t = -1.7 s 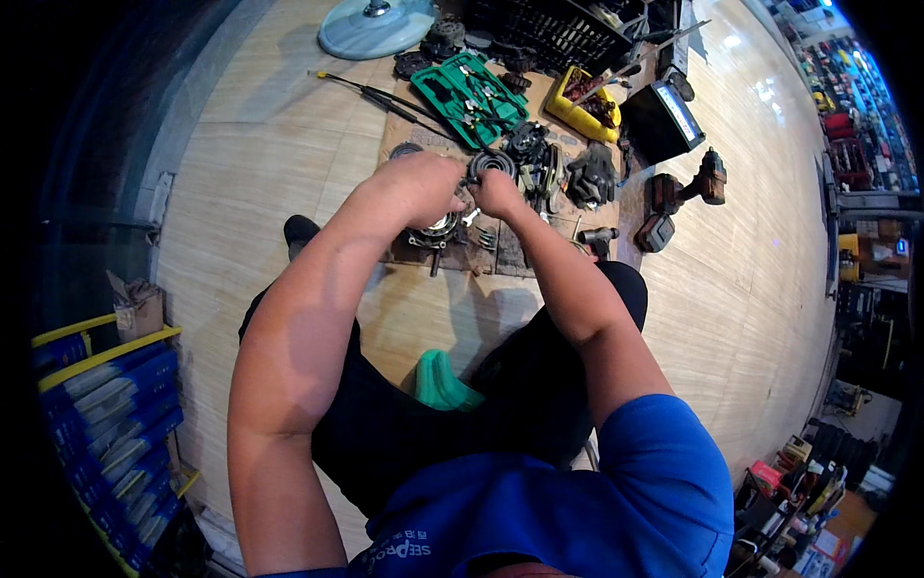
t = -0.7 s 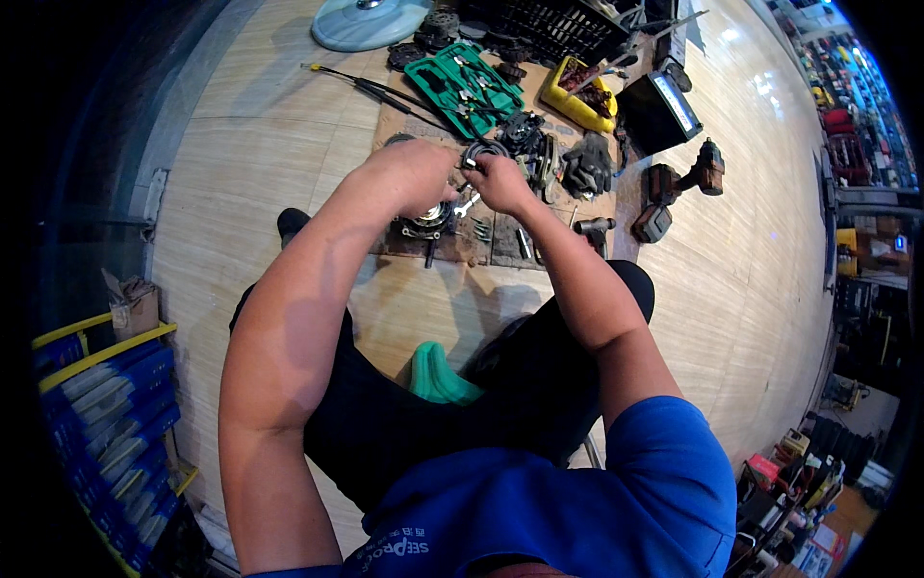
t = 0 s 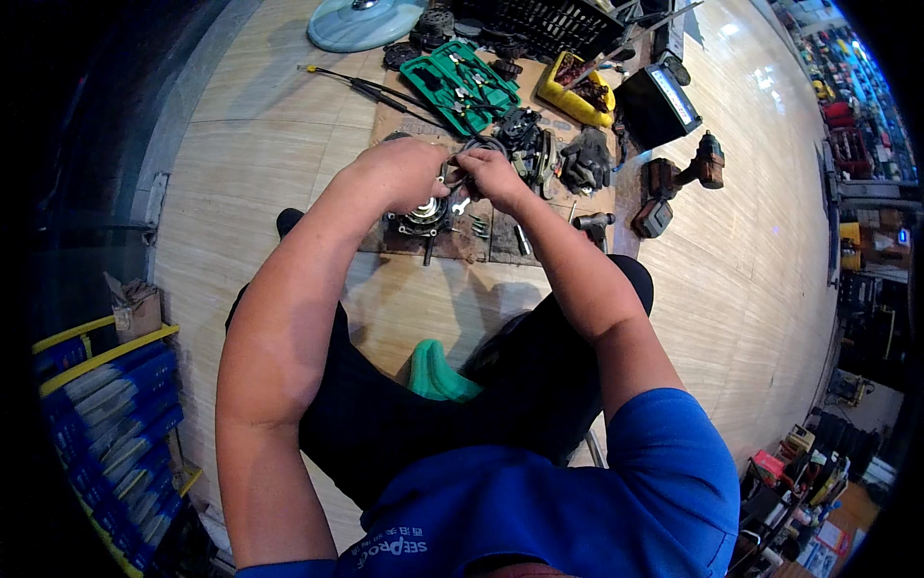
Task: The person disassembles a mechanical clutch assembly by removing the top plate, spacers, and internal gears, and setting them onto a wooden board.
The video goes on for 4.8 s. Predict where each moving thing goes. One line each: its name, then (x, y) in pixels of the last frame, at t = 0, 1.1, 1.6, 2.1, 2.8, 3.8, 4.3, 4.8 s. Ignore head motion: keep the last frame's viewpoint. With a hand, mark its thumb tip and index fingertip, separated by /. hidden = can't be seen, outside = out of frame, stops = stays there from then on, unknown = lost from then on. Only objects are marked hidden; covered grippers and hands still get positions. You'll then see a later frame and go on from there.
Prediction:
small dark metal tool with bolt: (453, 172) (451, 178) (456, 168) (449, 178) (457, 177) (471, 168) (474, 174) (468, 178)
left hand: (433, 194)/(434, 167) (444, 192)/(437, 173) (442, 193)/(431, 174) (437, 192)/(435, 168) (445, 197)/(438, 171) (446, 199)/(438, 183) stops
right hand: (456, 159)/(451, 167) (462, 179)/(446, 164) (458, 161)/(459, 166) (462, 173)/(447, 163) (463, 182)/(457, 165) (457, 171)/(458, 170) (463, 175)/(454, 168) (462, 185)/(449, 166)

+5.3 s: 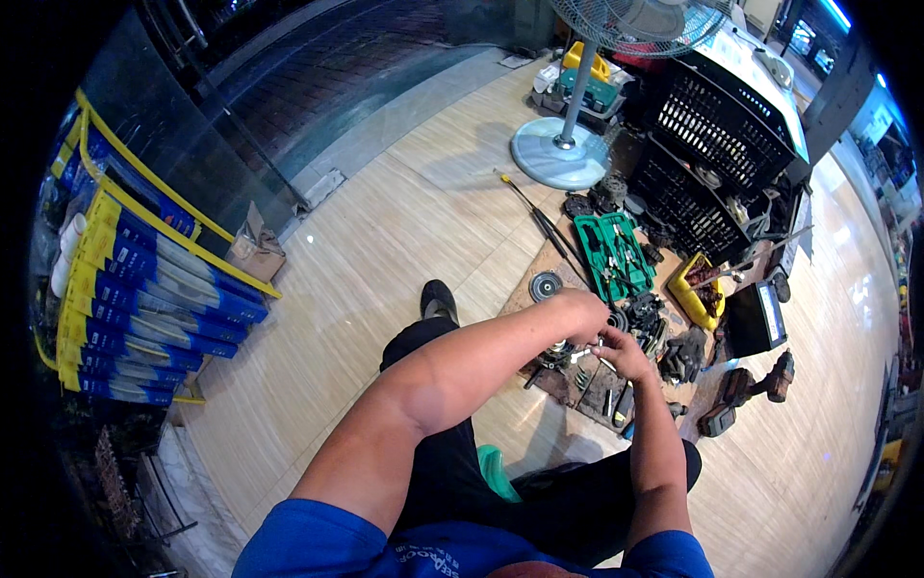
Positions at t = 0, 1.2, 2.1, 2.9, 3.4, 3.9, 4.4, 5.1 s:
right hand: (591, 349)/(589, 328) (595, 343)/(589, 330) (599, 343)/(593, 322) (593, 351)/(591, 331) (592, 343)/(593, 327) (601, 325)/(600, 328) (606, 326)/(600, 317) (598, 330)/(593, 316)

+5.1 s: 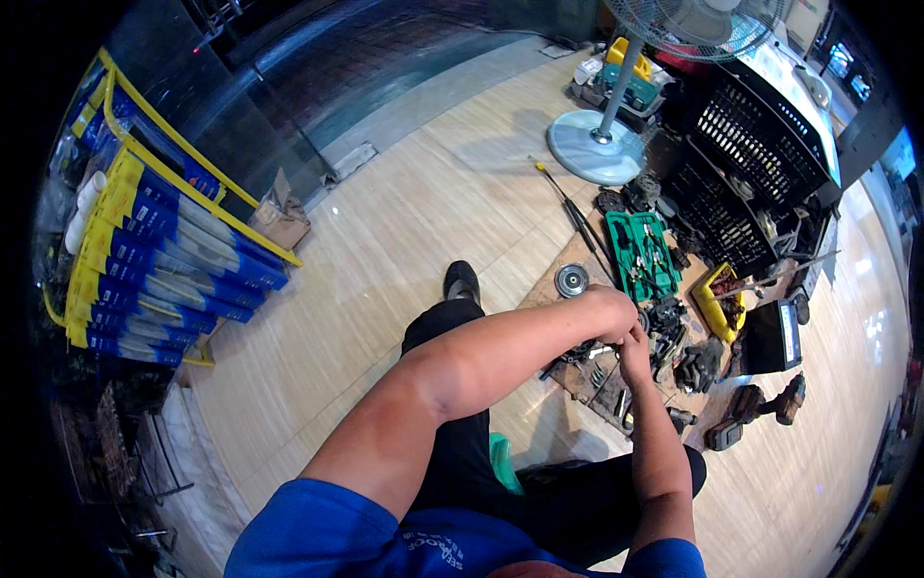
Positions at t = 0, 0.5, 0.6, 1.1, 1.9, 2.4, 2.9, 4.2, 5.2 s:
right hand: (619, 329)/(614, 315) (612, 341)/(610, 331) (613, 336)/(612, 330) (629, 321)/(623, 320) (617, 330)/(615, 321) (615, 342)/(610, 326) (611, 346)/(610, 331) (616, 334)/(617, 322) (611, 347)/(610, 326)

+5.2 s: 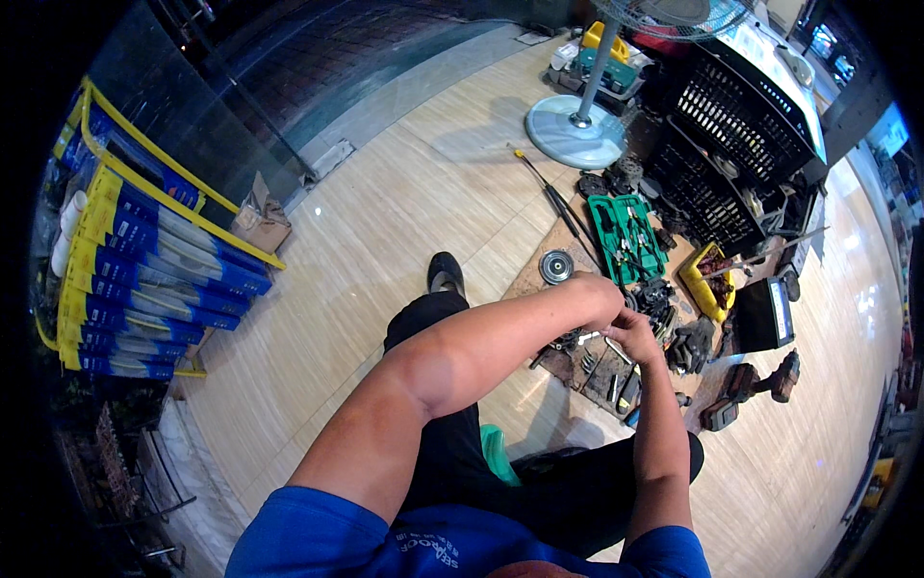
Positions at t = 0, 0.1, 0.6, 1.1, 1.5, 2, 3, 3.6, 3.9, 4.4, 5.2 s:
right hand: (600, 331)/(599, 310) (599, 335)/(597, 314) (605, 312)/(605, 310) (613, 307)/(608, 300) (603, 319)/(603, 307) (604, 330)/(599, 308) (606, 304)/(612, 308) (619, 303)/(611, 300) (605, 313)/(607, 301) (602, 324)/(596, 318) (603, 311)/(609, 312)

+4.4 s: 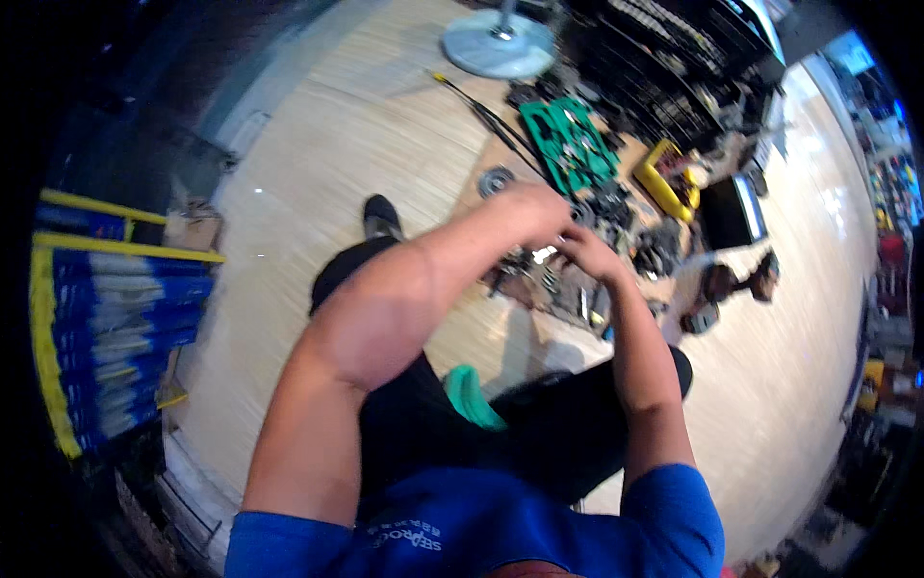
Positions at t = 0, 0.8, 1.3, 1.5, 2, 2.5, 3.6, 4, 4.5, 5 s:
small dark metal tool with bolt: (559, 240) (564, 235) (560, 232) (553, 225) (552, 232) (544, 228) (551, 227) (555, 233) stops
right hand: (552, 239)/(545, 234) (551, 224)/(559, 224) (562, 223)/(558, 238) (552, 214)/(547, 226) (550, 244)/(557, 236) (548, 232)/(539, 227) (551, 213)/(562, 228) (562, 212)/(553, 230) (556, 251)/(558, 238) (551, 229)/(548, 229)

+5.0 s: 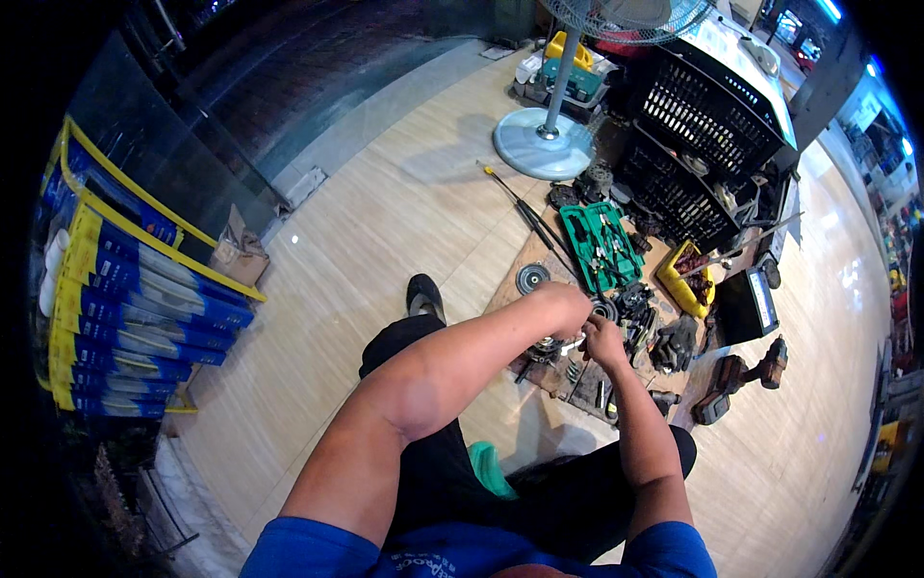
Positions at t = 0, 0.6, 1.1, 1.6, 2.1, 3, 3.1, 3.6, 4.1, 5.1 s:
right hand: (584, 324)/(581, 324) (584, 350)/(579, 326) (583, 322)/(598, 329) (604, 310)/(595, 329) (584, 331)/(594, 323) (588, 321)/(585, 322) (586, 321)/(582, 324) (584, 333)/(588, 320) (597, 303)/(598, 316) (590, 321)/(598, 328)

